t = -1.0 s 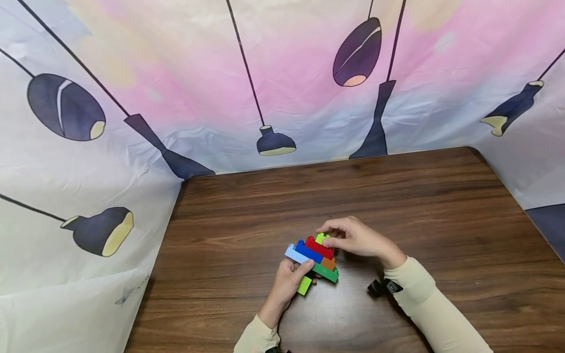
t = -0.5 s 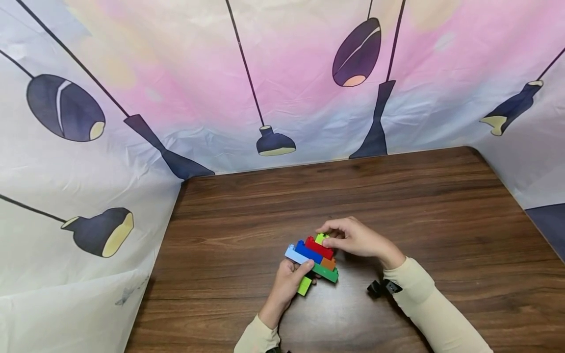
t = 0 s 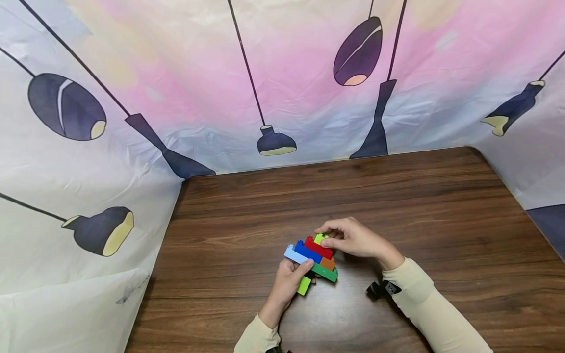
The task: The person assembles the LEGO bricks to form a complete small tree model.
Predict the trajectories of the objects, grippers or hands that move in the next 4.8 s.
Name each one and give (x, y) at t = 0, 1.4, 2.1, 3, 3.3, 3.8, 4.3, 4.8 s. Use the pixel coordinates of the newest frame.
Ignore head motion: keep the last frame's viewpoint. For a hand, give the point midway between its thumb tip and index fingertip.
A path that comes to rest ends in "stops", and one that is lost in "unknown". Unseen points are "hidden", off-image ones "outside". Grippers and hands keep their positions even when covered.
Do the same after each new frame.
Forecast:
multicolored LEGO tree model: (313, 261) (324, 253) (332, 252) (332, 243) stops
right hand: (312, 240) (334, 253) (341, 250) (343, 242) (343, 240) stops

